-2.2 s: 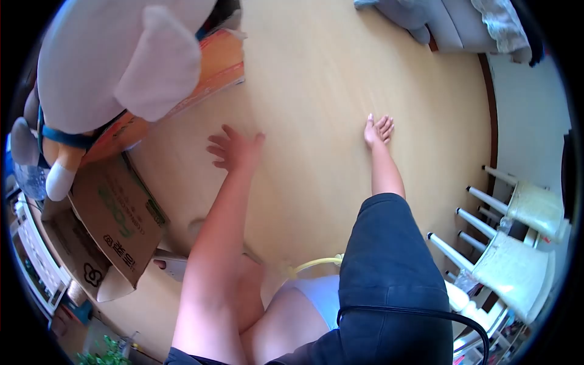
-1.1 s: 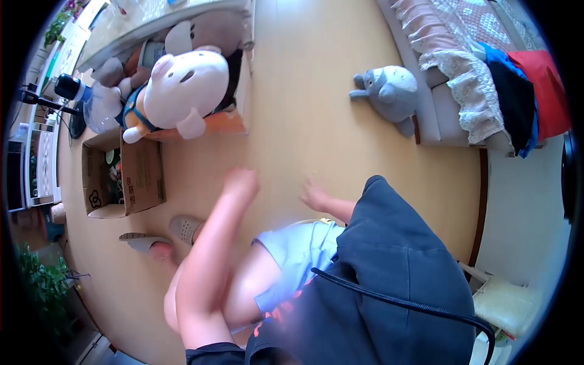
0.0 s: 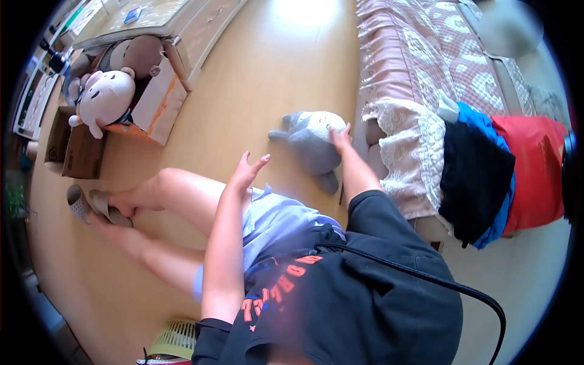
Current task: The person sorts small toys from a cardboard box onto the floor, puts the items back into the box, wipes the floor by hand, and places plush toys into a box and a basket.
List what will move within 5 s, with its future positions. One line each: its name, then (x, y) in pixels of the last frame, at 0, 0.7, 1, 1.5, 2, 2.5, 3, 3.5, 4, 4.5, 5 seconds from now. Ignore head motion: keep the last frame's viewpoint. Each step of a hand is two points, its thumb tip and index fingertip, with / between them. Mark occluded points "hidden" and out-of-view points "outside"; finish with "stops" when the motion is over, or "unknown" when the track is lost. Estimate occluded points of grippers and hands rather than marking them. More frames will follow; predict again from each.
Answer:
grey Totoro plush toy: (317, 141) (177, 118) (104, 194) (66, 239) (45, 274) (35, 233) hidden (45, 157) stops
green plastic basket with red racket case: (176, 345) (176, 345) (176, 345) (176, 345) (176, 345) (176, 345) (176, 345) (176, 345) (176, 345) (176, 345) (189, 358)
left hand: (272, 157)/(247, 152) (157, 173)/(145, 160) (93, 258)/(89, 251) (79, 307)/(75, 303) unknown
right hand: (329, 127)/(350, 123) (204, 163)/(213, 114) (128, 200)/(112, 159) (35, 214)/(32, 206) unknown

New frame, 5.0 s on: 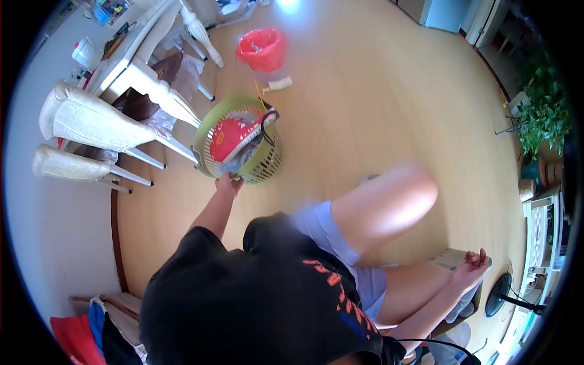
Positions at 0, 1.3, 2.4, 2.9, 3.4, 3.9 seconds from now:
green plastic basket with red racket case: (238, 141) (258, 134) (381, 128) (400, 138) (403, 139) (403, 144)
left hand: (230, 169)/(229, 171) (265, 166)/(272, 164) (374, 156)/(379, 154) (384, 164)/(383, 164) (387, 167)/(386, 167) (365, 108)/(358, 109)
right hand: (487, 260)/(483, 252) (484, 257)/(480, 252) (482, 234)/(476, 230) (476, 220)/(469, 218) (461, 206)/(456, 207) (450, 178)/(446, 176)

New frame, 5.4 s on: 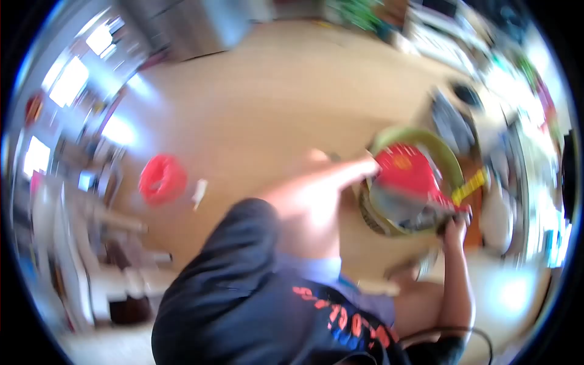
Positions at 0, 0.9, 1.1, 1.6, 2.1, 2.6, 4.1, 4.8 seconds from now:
green plastic basket with red racket case: (412, 181) (446, 203) (449, 200) (448, 198) (447, 197) (452, 201) (441, 127) (446, 128)
brown cardboard box: (447, 126) (447, 126) (447, 126) (447, 126) (447, 137) (445, 140) (367, 108) (373, 116)
left hand: (375, 170)/(376, 168) (427, 168)/(429, 162) (425, 165)/(433, 157) (428, 159)/(426, 150) (437, 139)/(428, 146) (428, 136)/(428, 137) (341, 92)/(340, 92) (339, 102)/(339, 102)
right hand: (448, 219)/(448, 212) (436, 244)/(435, 246) (438, 240)/(438, 241) (438, 233)/(438, 234) (431, 236)/(429, 230) (438, 232)/(435, 227) (440, 145)/(438, 148) (400, 136)/(399, 146)

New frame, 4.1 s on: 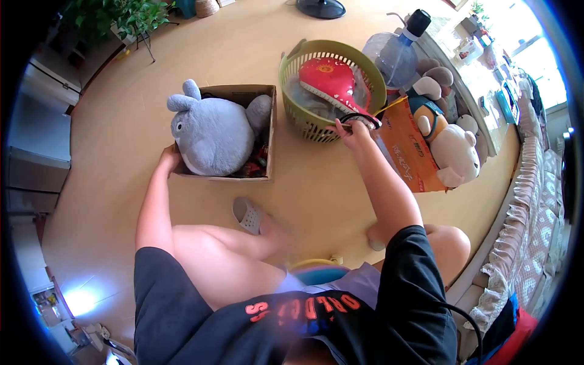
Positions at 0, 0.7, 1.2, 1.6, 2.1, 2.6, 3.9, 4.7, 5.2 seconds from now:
green plastic basket with red racket case: (331, 90) (337, 84) (337, 84) (337, 84) (337, 84) (337, 84) (340, 99) (348, 103) (348, 103)
brown cardboard box: (226, 134) (241, 138) (302, 194) (369, 192) (391, 187) (398, 186) (377, 191) (362, 188) (379, 199)
left hand: (185, 150)/(185, 146) (194, 163)/(193, 161) (258, 213)/(253, 212) (338, 220)/(335, 220) (379, 213)/(376, 212) (377, 214)/(373, 217) (365, 199)/(359, 197) (354, 189)/(356, 186) (382, 229)/(382, 229)
right hand: (346, 119)/(342, 119) (294, 165)/(298, 163) (359, 196)/(355, 195) (417, 198)/(416, 189) (421, 198)/(433, 195) (442, 198)/(449, 198) (368, 138)/(371, 133) (390, 190)/(386, 169) (406, 278)/(397, 266)

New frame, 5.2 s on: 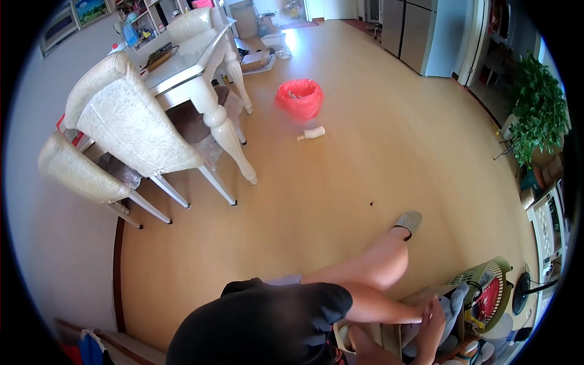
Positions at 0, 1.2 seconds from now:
left hand: (428, 306)/(425, 307) (356, 275)/(354, 271)
right hand: (427, 309)/(434, 301) (320, 305)/(328, 294)

